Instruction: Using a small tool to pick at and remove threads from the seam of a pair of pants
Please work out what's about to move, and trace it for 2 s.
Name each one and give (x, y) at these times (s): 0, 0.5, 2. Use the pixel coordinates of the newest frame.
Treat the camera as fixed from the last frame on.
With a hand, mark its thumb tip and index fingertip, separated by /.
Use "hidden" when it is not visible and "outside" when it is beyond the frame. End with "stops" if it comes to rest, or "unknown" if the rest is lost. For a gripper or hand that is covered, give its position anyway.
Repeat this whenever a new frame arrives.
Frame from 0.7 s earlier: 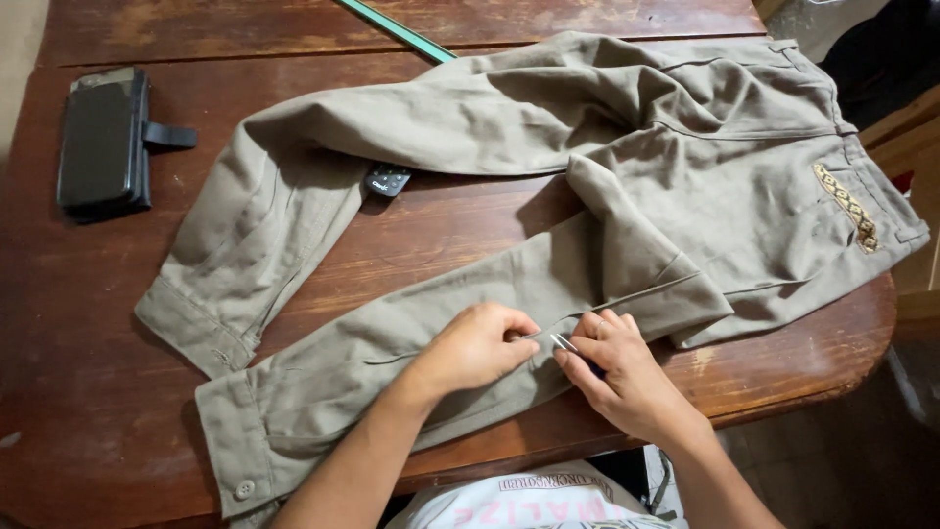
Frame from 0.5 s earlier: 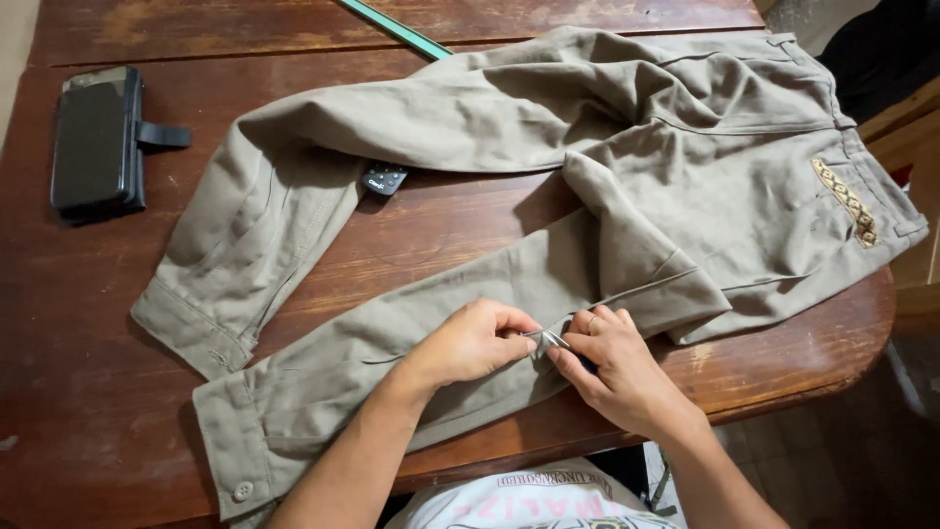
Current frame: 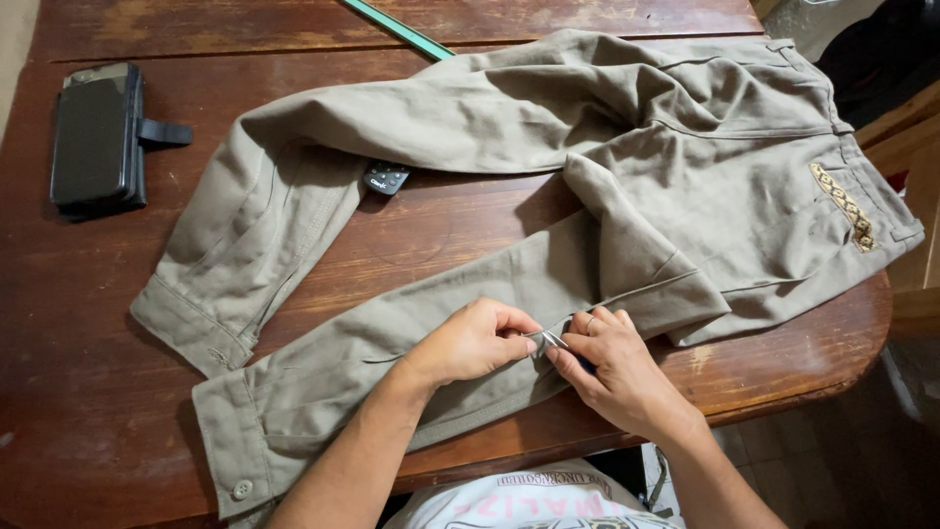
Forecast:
small thread snips with dark handle: (568, 350) (570, 349) (612, 338)
right hand: (549, 352)/(564, 371) (552, 352)/(569, 371) (581, 328)/(570, 321)

